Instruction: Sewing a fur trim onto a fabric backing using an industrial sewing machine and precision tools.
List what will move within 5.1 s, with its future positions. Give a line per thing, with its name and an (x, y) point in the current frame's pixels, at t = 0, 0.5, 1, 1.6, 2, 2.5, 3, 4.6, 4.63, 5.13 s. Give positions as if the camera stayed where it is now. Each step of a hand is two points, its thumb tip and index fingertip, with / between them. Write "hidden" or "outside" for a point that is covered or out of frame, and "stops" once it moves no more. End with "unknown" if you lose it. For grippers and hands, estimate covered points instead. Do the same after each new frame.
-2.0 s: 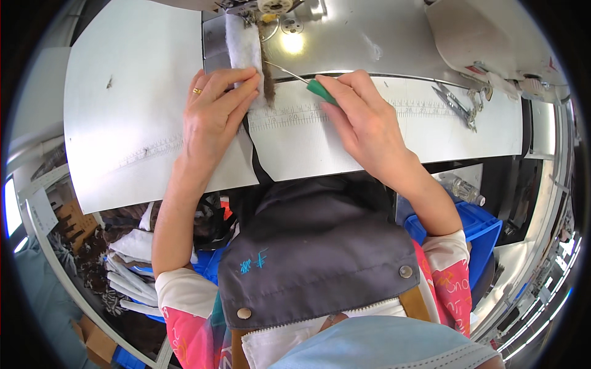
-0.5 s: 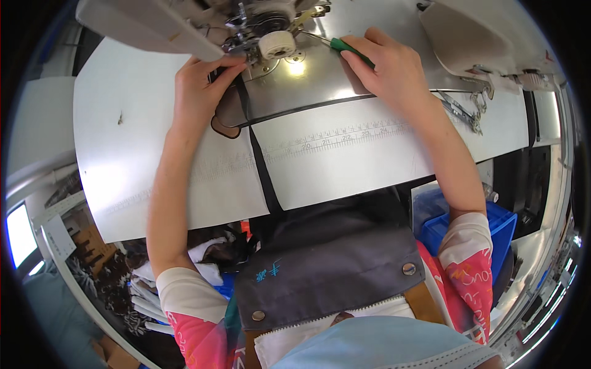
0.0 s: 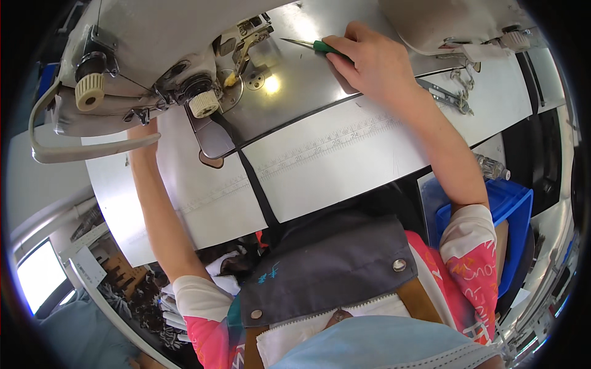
white and brown fur strip: (167, 97) (140, 102) (210, 334) (198, 326) (184, 283) (192, 244) (172, 251) (270, 230) (274, 219) (275, 185)
green-handled awl: (323, 47) (318, 41) (339, 38) stops
black strap: (254, 184) (266, 173) (261, 298) (261, 287) (306, 247) (309, 237) (304, 237) hidden hidden hidden
left hand: (169, 102)/(170, 94) (98, 108)/(99, 98) (181, 339)/(180, 335) (170, 333)/(167, 326) (146, 292)/(147, 279) (163, 250)/(167, 236) (138, 263)/(143, 247) (253, 240)/(290, 224) (259, 231)/(290, 209) (272, 210)/(277, 191)
right hand: (333, 53)/(334, 47) (312, 79)/(302, 44) (267, 306)/(272, 298) (269, 286)/(272, 284) (309, 252)/(326, 248) (312, 240)/(308, 238) (312, 241)/(304, 239) (259, 209)/(253, 190) (258, 196)/(261, 185) (392, 63)/(390, 44)

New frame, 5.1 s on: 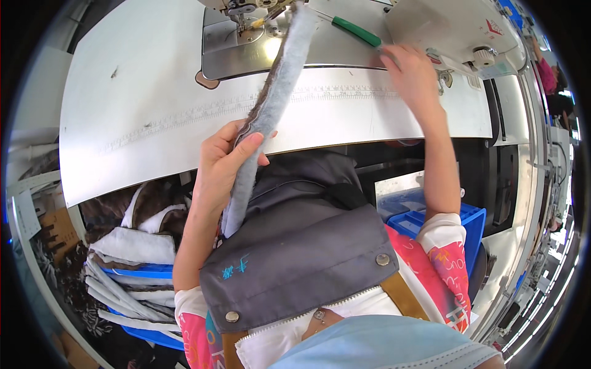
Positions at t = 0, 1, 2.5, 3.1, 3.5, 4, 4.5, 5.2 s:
white and brown fur strip: (266, 113) (271, 121) (277, 126) (275, 130) (274, 133) (275, 131) (271, 130) (285, 124)
metal thread snips on a chain: (434, 74) (293, 105) (298, 111) (301, 109) (294, 117) (302, 111) (303, 109) (309, 117)
left hand: (257, 133)/(263, 124) (271, 127)/(267, 113) (274, 137)/(271, 120) (269, 138)/(270, 117) (274, 139)/(271, 120) (273, 138)/(272, 119) (268, 140)/(270, 117) (274, 148)/(281, 133)
right hand: (386, 57)/(388, 44) (306, 116)/(304, 100) (306, 123)/(305, 107) (308, 119)/(307, 105) (302, 127)/(300, 113) (310, 124)/(306, 105) (305, 123)/(303, 106) (302, 130)/(298, 103)

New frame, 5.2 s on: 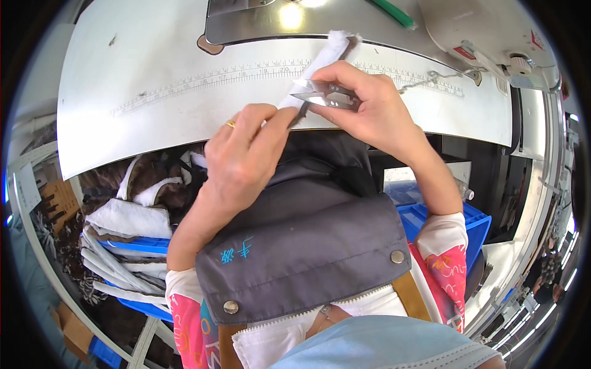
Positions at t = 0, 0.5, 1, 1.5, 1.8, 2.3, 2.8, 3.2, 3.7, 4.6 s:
white and brown fur strip: (295, 100) (288, 89) (288, 86) (282, 94) (289, 97) (245, 72) (246, 38) (246, 40) (259, 66) (245, 66)
metal thread snips on a chain: (325, 96) (327, 103) (310, 105) (312, 99) (328, 119) (376, 57) (417, 91) stops
left hand: (281, 126)/(289, 110) (276, 93)/(286, 95) (277, 92)/(287, 96) (274, 97)/(288, 93) (277, 94)/(289, 94) (227, 73)/(253, 65) (216, 47)/(242, 24) (212, 44)/(216, 36) (219, 58)/(217, 67) (213, 59)/(214, 62)
right hand: (315, 109)/(313, 78) (329, 111)/(316, 78) (329, 112)/(308, 83) (312, 119)/(296, 84) (339, 131)/(309, 99) (373, 77)/(369, 52) (260, 50)/(256, 44) (263, 51)/(275, 55) (292, 37)/(311, 61) (261, 46)/(263, 50)

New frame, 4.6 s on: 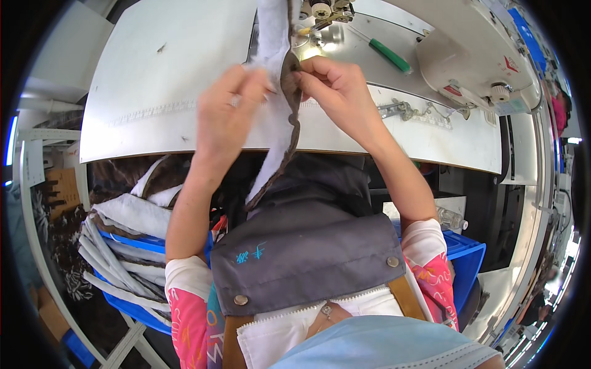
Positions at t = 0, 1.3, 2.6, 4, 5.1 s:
white and brown fur strip: (282, 92) (222, 114) (246, 107) (275, 94) (286, 104)
left hand: (262, 81)/(261, 84) (131, 47)/(144, 47) (198, 48)/(225, 54) (264, 84)/(259, 97) (256, 92)/(259, 101)
right hand: (297, 79)/(296, 82) (341, 196)/(338, 206) (343, 200)/(346, 200) (285, 81)/(284, 79) (310, 103)/(307, 94)

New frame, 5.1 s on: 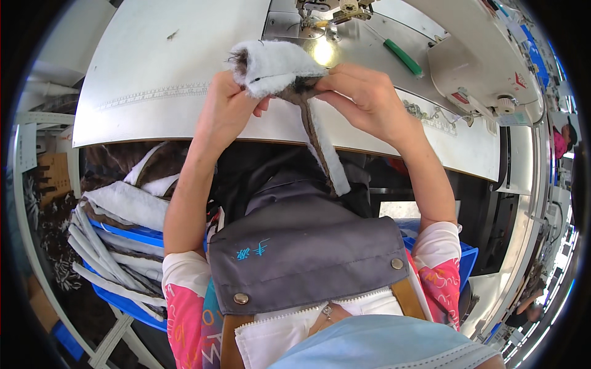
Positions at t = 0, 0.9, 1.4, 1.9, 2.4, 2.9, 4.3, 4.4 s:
white and brown fur strip: (300, 95) (298, 87) (288, 95) (288, 101) (279, 103) (282, 106) (271, 110) (271, 110)
left hand: (270, 80)/(271, 90) (288, 74)/(281, 87) (272, 72)/(274, 59) (268, 74)/(269, 62) (280, 31)/(290, 47) (283, 37)/(293, 49) (234, 47)/(284, 68) (231, 47)/(286, 65)
right hand: (325, 97)/(323, 87) (300, 67)/(299, 62) (296, 98)/(301, 112) (293, 120)/(311, 118) (285, 103)/(297, 120) (291, 121)/(306, 132) (289, 96)/(285, 83) (291, 88)/(287, 72)

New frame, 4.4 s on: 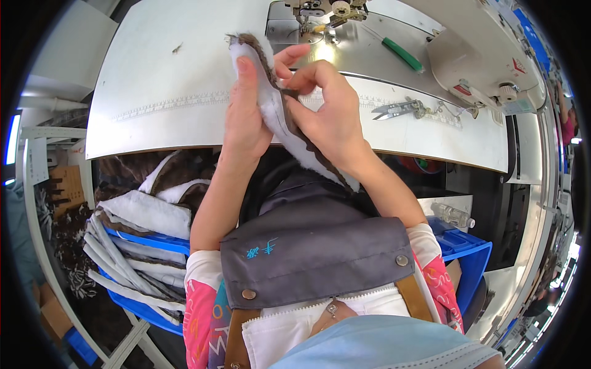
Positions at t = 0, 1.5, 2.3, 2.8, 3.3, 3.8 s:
white and brown fur strip: (277, 115) (260, 131) (289, 103) (308, 89) stops
left hand: (234, 58)/(288, 71) (242, 96)/(243, 86) (278, 46)/(279, 41) (277, 33)/(283, 20) (273, 53)/(291, 39) (278, 44)/(295, 35)
right hand: (294, 93)/(290, 78) (269, 121)/(265, 121) (298, 88)/(291, 78) (317, 71)/(313, 62) (314, 63)/(313, 59) (316, 57)/(316, 55)

